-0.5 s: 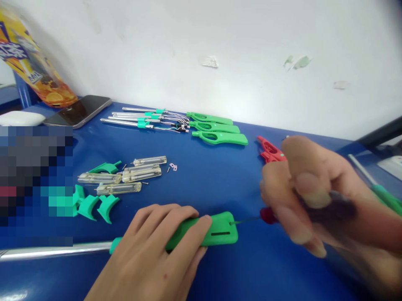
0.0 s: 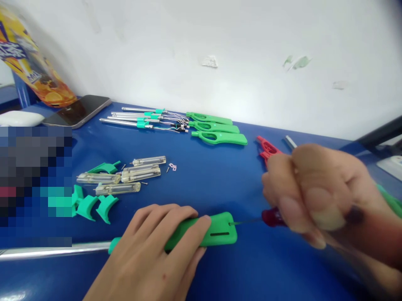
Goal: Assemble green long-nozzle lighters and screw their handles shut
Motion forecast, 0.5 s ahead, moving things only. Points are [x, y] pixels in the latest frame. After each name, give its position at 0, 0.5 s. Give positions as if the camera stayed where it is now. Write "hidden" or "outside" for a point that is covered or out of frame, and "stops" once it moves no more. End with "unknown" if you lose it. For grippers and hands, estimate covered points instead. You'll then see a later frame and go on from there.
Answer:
screwdriver with dark red-purple handle: [296, 217] [302, 225]

